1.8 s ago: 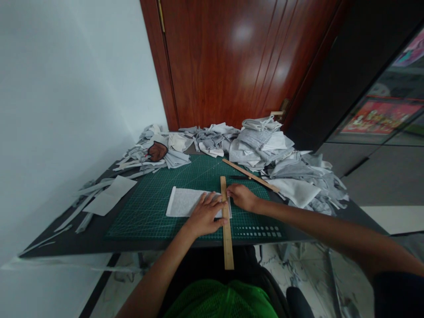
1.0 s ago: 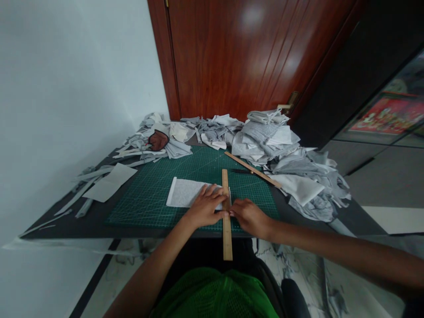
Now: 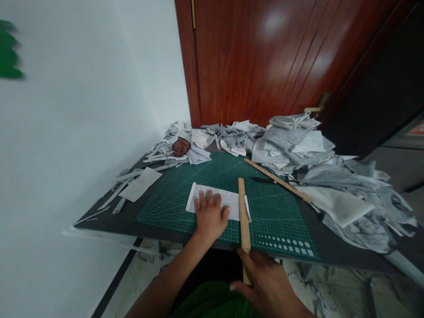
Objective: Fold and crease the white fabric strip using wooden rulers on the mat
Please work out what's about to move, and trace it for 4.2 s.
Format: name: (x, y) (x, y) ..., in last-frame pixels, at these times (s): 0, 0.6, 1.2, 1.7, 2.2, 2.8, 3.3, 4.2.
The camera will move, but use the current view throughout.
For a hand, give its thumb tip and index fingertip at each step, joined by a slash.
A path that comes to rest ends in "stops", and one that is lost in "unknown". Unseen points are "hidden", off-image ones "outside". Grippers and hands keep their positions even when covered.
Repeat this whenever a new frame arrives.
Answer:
white fabric strip: (219, 202) (230, 234) (233, 236) (231, 230) (234, 230) (232, 233) stops
wooden ruler: (244, 226) (241, 219) (237, 219) (232, 216) (236, 213) (246, 224) (249, 225) (253, 221)
left hand: (228, 208)/(221, 196) (239, 252)/(247, 235) (237, 236)/(239, 218) (240, 245)/(236, 204) (242, 244)/(243, 206) (229, 203)/(231, 197) (232, 215)/(242, 211) (234, 217)/(240, 207)
right hand: (233, 288)/(234, 254) (276, 249)/(268, 240) (264, 231)/(268, 209) (257, 230)/(254, 218) (251, 215)/(241, 209) (247, 225)/(244, 225) (247, 230)/(246, 228) (248, 224)/(246, 216)

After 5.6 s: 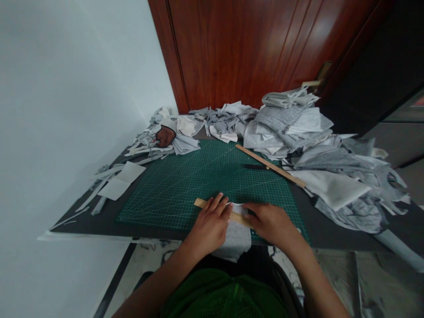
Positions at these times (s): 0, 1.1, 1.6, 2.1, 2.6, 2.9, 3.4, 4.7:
left hand: (226, 220)/(233, 207) (227, 226)/(236, 220) (228, 224)/(227, 215) (229, 226)/(234, 220) (239, 234)/(234, 220) (241, 234)/(232, 221) (234, 244)/(229, 216) (238, 245)/(229, 214)
right hand: (249, 214)/(242, 210) (251, 212)/(251, 217) (243, 214)/(228, 212) (242, 212)/(229, 206) (244, 212)/(234, 211) (248, 212)/(234, 210) (249, 211)/(238, 214) (250, 214)/(240, 208)

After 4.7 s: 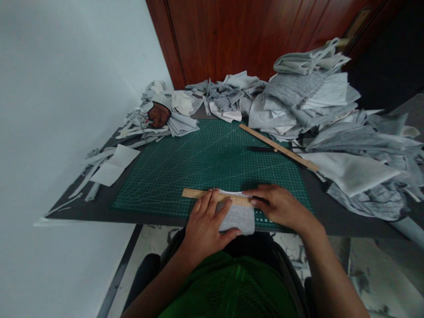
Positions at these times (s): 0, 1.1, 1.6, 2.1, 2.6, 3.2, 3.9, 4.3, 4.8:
left hand: (240, 231)/(230, 200) (238, 231)/(229, 200) (256, 237)/(235, 201) (256, 236)/(244, 203) (240, 219)/(245, 203) (242, 218)/(242, 205) (242, 218)/(245, 203) stops
right hand: (253, 200)/(242, 194) (253, 200)/(241, 195) (253, 201)/(241, 196) (252, 200)/(241, 196) (251, 199)/(241, 194) (234, 194)/(223, 199) (236, 188)/(228, 186) (237, 188)/(236, 176) (237, 188)/(237, 175)

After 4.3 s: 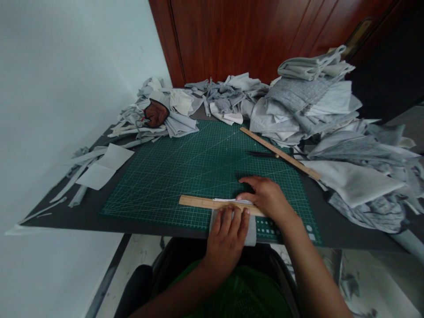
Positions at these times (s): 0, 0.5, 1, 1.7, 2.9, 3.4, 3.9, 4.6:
pink triangular tailor's chalk: hidden hidden hidden (199, 263) (225, 201) (222, 203) (222, 200) hidden
right hand: (237, 195)/(237, 182) (237, 195)/(238, 181) (237, 191)/(242, 174) (199, 266)/(194, 265) (226, 199)/(223, 204) (222, 203)/(220, 208) (223, 198)/(220, 204) (220, 200)/(217, 208)

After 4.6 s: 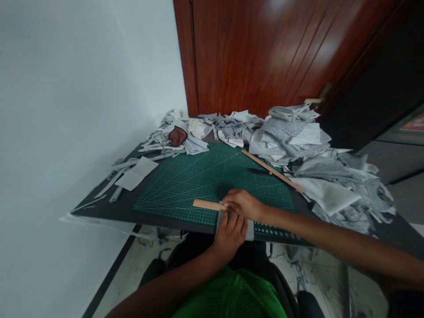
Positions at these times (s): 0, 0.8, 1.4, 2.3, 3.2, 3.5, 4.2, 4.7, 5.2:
white fabric strip: (236, 223) (236, 223) (236, 223) (236, 223) (236, 223) (236, 223) (216, 222) (215, 203) (205, 201)
wooden ruler: (238, 210) (238, 210) (239, 210) (239, 211) (238, 210) (236, 208) (222, 178) (226, 174) (226, 174)
pink triangular tailor's chalk: hidden hidden hidden (230, 207) (262, 207) (261, 196) stops
left hand: (244, 226)/(244, 217) (244, 226)/(245, 214) (243, 226)/(246, 213) (243, 225)/(245, 213) (248, 235)/(246, 214) (254, 246)/(245, 211) (226, 212)/(231, 197) (208, 187)/(199, 177) (219, 215)/(227, 210)
right hand: (226, 203)/(224, 209) (236, 205)/(234, 212) (252, 208)/(248, 213) (233, 202)/(229, 207) (262, 206)/(259, 210) (258, 200)/(257, 193) (244, 178)/(244, 179) (273, 177)/(268, 169) (272, 172)/(272, 165)

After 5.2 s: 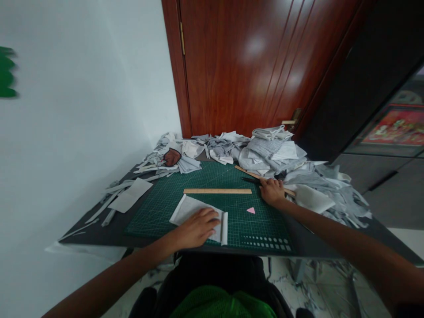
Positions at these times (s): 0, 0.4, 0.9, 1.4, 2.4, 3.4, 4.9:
white fabric strip: (199, 218) (200, 219) (203, 220) (202, 219) (205, 220) (211, 223) (211, 223)
wooden ruler: (263, 180) (263, 180) (260, 184) (249, 181) stops
black scissors: (260, 182) (255, 190) (257, 190) (257, 190) (260, 199) hidden (254, 273)
left hand: (213, 232)/(221, 226) (218, 221)/(214, 217) (217, 225)/(235, 224) (223, 229)/(235, 225) (238, 233)/(236, 230) (230, 235)/(243, 232) (233, 235)/(240, 232)
right hand: (262, 186)/(261, 180) (256, 190)/(255, 188) (271, 196)/(270, 190) (271, 183)/(268, 182) (268, 213)/(269, 203) unknown

